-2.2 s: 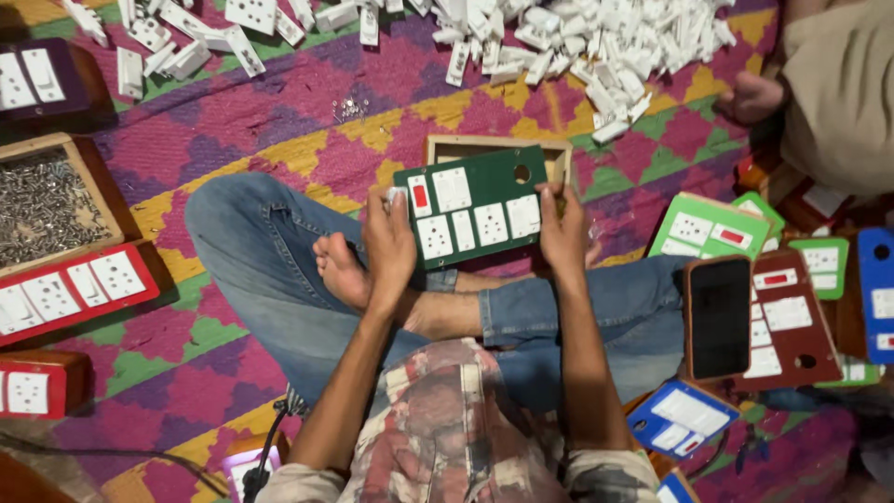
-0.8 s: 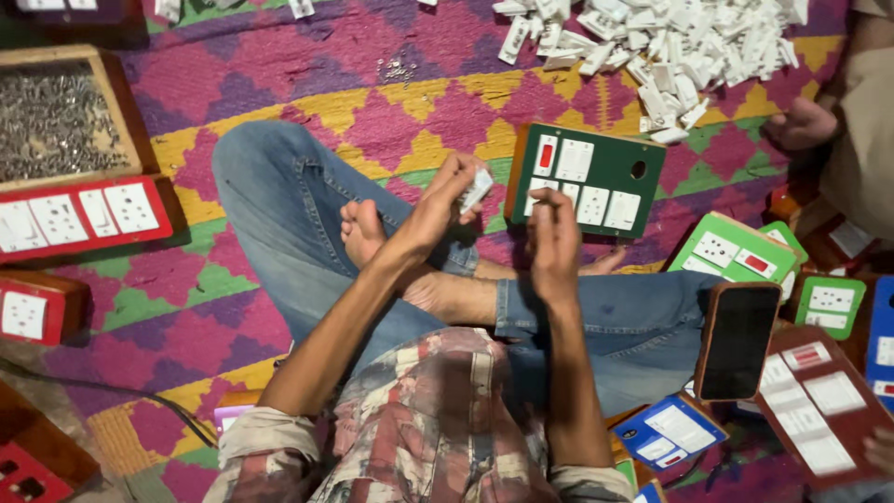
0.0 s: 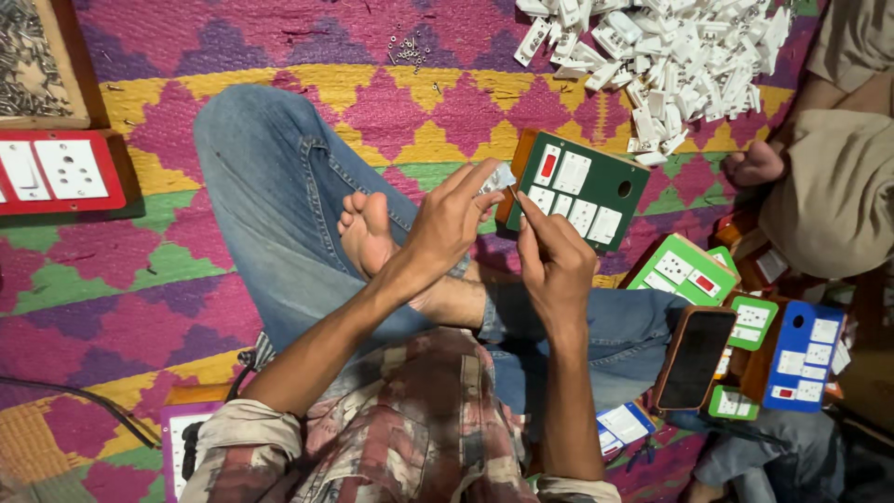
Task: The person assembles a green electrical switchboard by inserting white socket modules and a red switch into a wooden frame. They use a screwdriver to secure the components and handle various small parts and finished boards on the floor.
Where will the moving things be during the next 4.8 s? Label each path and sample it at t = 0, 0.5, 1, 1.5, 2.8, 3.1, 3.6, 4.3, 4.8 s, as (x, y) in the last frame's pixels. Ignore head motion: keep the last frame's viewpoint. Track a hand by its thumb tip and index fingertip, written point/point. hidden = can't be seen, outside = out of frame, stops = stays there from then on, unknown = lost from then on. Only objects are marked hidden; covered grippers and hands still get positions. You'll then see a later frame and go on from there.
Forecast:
yellow-handled screwdriver: (517, 200) (514, 208) (509, 215) (505, 218) (483, 233) (484, 241) (502, 233) (517, 214) (524, 224)
white switch module: (497, 179) (500, 182) (499, 192) (501, 198) (482, 208) (478, 218) (475, 208) (495, 191) (472, 203)
left hand: (486, 195)/(497, 160) (497, 197)/(495, 168) (496, 202)/(497, 182) (493, 204)/(495, 185) (476, 180)/(469, 215) (485, 192)/(476, 230) (471, 174)/(468, 219) (484, 184)/(482, 189) (463, 161)/(477, 210)
right hand: (524, 222)/(523, 192) (517, 230)/(519, 202) (505, 215)/(508, 209) (505, 219)/(497, 223) (483, 239)/(475, 241) (491, 246)/(481, 246) (508, 239)/(497, 252) (499, 202)/(510, 181) (503, 208)/(491, 218)

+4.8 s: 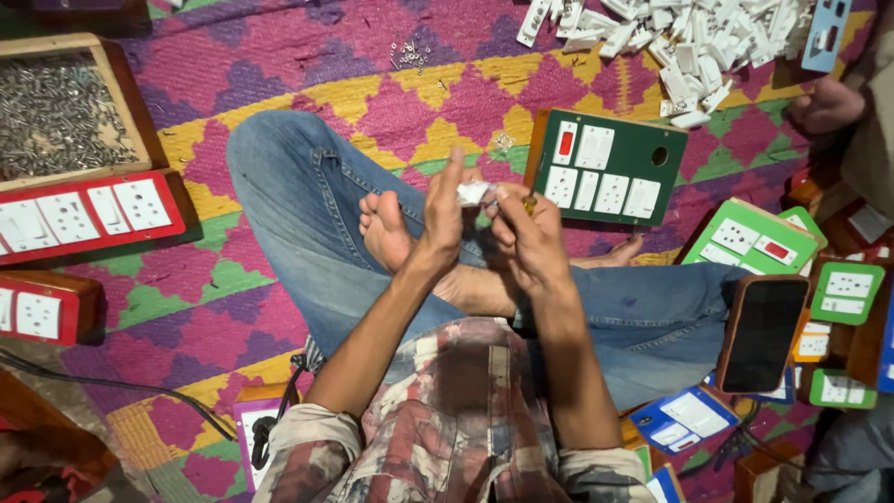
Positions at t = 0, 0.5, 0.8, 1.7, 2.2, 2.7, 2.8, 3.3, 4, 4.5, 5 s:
yellow-handled screwdriver: (528, 205) (518, 217) (511, 230) (534, 214) (517, 188) (688, 29) (661, 35) hidden hidden (541, 227) (505, 221)
white switch module: (472, 193) (458, 187) (457, 204) (441, 154) (497, 175) hidden hidden hidden hidden hidden hidden
white switch module: hidden hidden hidden hidden hidden hidden hidden hidden (611, 16) (493, 180) (485, 191)
clear plastic wrapper: (489, 200) (480, 198) (472, 209) (512, 210) (516, 203) (520, 195) stops
left hand: (455, 152)/(480, 199) (482, 171)/(472, 192) (448, 159)/(460, 199) (410, 131)/(449, 153) (464, 186)/(493, 163) (456, 147)/(474, 151) (468, 153)/(479, 158) (481, 161)/(485, 170) (491, 165)/(490, 158) (492, 179)/(507, 160) (474, 165)/(488, 195)
right hand: (504, 193)/(493, 204) (495, 200)/(481, 206) (483, 213)/(468, 215) (529, 219)/(536, 199) (482, 182)/(494, 164) (659, 16)/(633, 19) (640, 23)/(619, 41) outside (615, 49)/(630, 37) (515, 214)/(514, 188) (509, 232)/(514, 214)

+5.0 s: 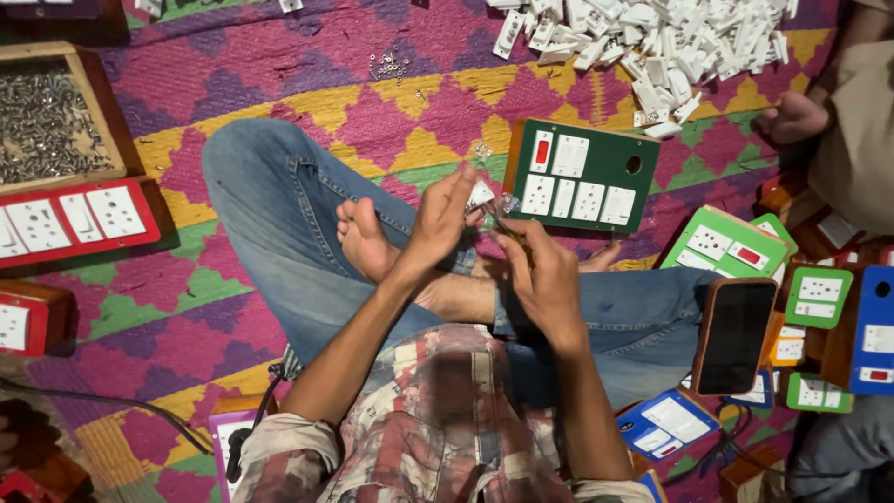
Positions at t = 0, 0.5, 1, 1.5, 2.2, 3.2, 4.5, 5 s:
yellow-handled screwdriver: (500, 224) (498, 220) (495, 219) (492, 219) (541, 233) (514, 221) (518, 212) (505, 217)
white switch module: (479, 194) (482, 196) (484, 196) (481, 204) (490, 199) (504, 205) (484, 187) (482, 199)
left hand: (469, 169)/(482, 198) (472, 172)/(470, 204) (475, 174)/(474, 197) (475, 177)/(477, 222) (485, 171)/(495, 210) (494, 183)/(494, 207) (486, 184)/(486, 178) (490, 201)/(479, 185)
right hand: (505, 234)/(509, 217) (502, 235)/(507, 218) (495, 231)/(500, 216) (495, 228)/(495, 218) (509, 223)/(523, 232) (510, 231)/(515, 215) (494, 196)/(503, 180) (497, 204)/(500, 182)

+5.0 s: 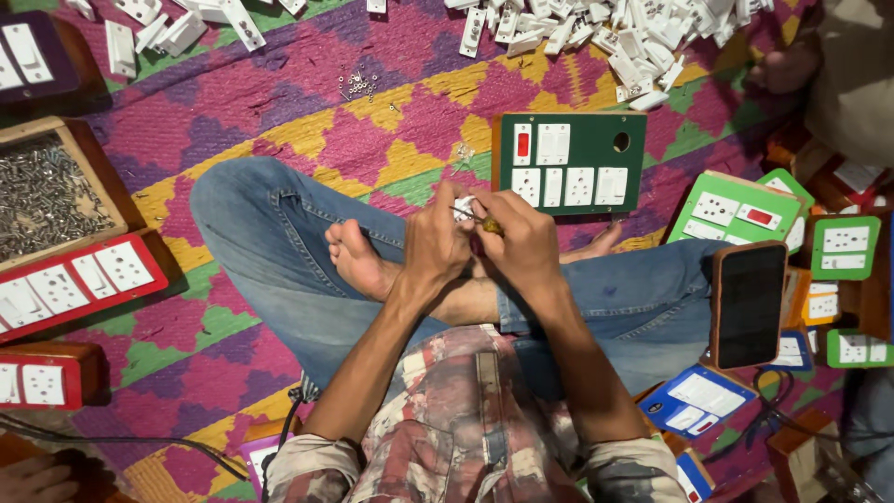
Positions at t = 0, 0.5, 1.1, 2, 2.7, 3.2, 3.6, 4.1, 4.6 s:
yellow-handled screwdriver: (489, 224) (479, 220) (506, 214) (497, 226) (510, 213) (489, 212) (483, 241) (505, 199) (518, 194)
white switch module: (464, 208) (462, 204) (455, 210) (452, 206) (467, 216) (450, 200) (421, 196) (405, 188) (431, 199)
clear plastic wrapper: hidden hidden hidden hidden hidden (467, 202) (458, 207) (460, 191) (473, 184)
left hand: (473, 209)/(460, 194) (462, 196)/(453, 191) (418, 173)/(454, 210) (414, 169)/(451, 212) (431, 183)/(468, 206) (436, 173)/(456, 194) (388, 168)/(421, 188) (408, 165)/(416, 176) (472, 193)/(456, 184)
right hand: (480, 212)/(477, 189) (474, 222)/(479, 196) (479, 211)/(473, 209) (470, 215)/(469, 207) (489, 209)/(487, 212) (469, 204)/(468, 206) (486, 206)/(481, 211) (493, 192)/(488, 190) (504, 185)/(501, 182)

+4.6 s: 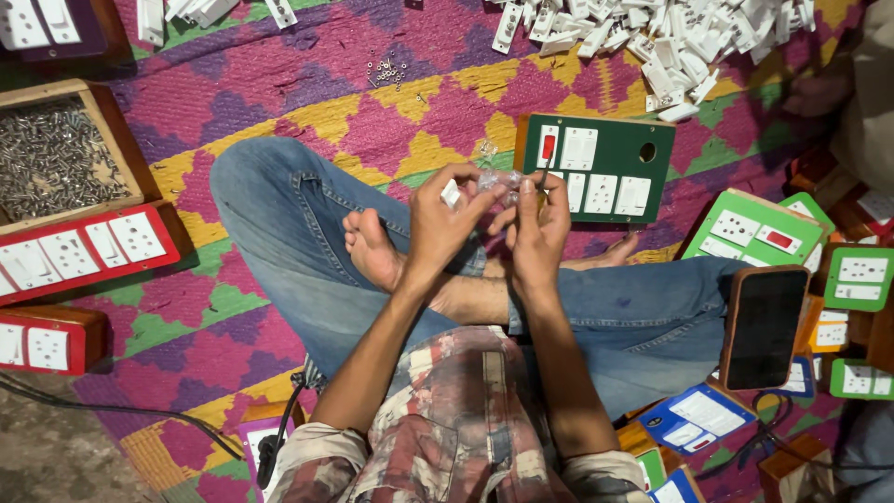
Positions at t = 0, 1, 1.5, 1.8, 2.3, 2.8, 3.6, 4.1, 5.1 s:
yellow-handled screwdriver: (541, 196) (591, 200) (558, 207) (603, 217) (555, 231) (550, 217) (536, 194) (484, 138) (500, 214)
white switch module: (451, 193) (444, 185) (429, 190) (429, 191) (445, 200) (435, 175) (412, 97) (412, 97) hidden
clear plastic wrapper: (499, 182) (548, 182) (517, 189) (519, 156) stops
left hand: (494, 191)/(479, 180) (473, 170)/(460, 151) (415, 155)/(433, 171) (423, 153)/(437, 179) (418, 148)/(446, 198) (385, 155)/(438, 148) (422, 163)/(425, 161) (423, 162)/(429, 169) (430, 155)/(449, 187)
right hand: (527, 185)/(524, 182) (579, 177)/(578, 177) (532, 188)/(546, 201) (588, 186)/(580, 225) (540, 206)/(532, 187) (526, 194)/(528, 217) (514, 187)/(521, 174) (472, 137)/(481, 124) (468, 200)/(466, 190)

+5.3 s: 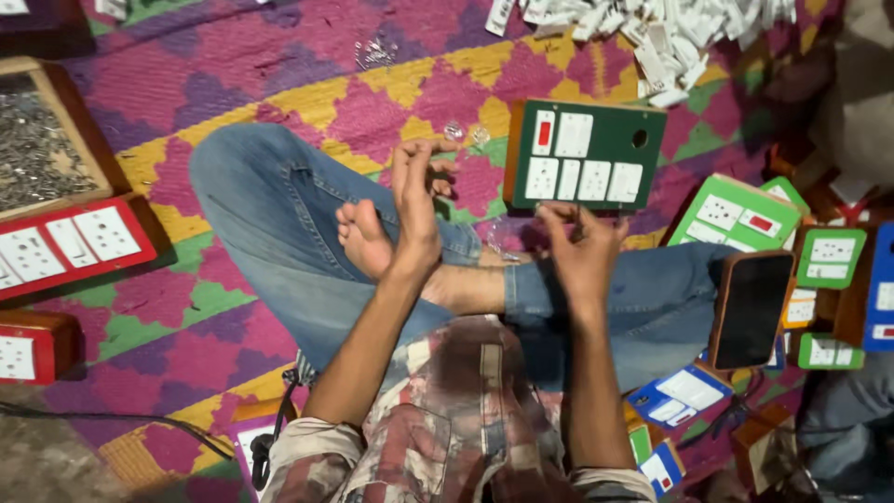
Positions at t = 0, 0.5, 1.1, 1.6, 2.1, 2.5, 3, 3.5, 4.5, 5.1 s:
yellow-handled screwdriver: (577, 229) (583, 230) (591, 231) (523, 229) outside outside (559, 165) (535, 241) (506, 208) (505, 212)
white switch module: hidden hidden hidden hidden hidden hidden (520, 144) (471, 169) (484, 187) (489, 189)
left hand: (421, 155)/(434, 156) (487, 194)/(484, 151) (512, 210)/(488, 216) (499, 208)/(482, 226) (478, 193)/(482, 157) (503, 194)/(491, 166) (497, 185)/(487, 145) (481, 177)/(486, 155) (476, 172)/(475, 189) (481, 173)/(475, 189)
right hand: (537, 216)/(539, 213) (504, 239)/(516, 220) (561, 207)/(567, 205) (495, 221)/(495, 221) outside outside (554, 131)/(553, 127) (543, 201)/(529, 187) (513, 232)/(509, 204) (505, 230)/(508, 211)

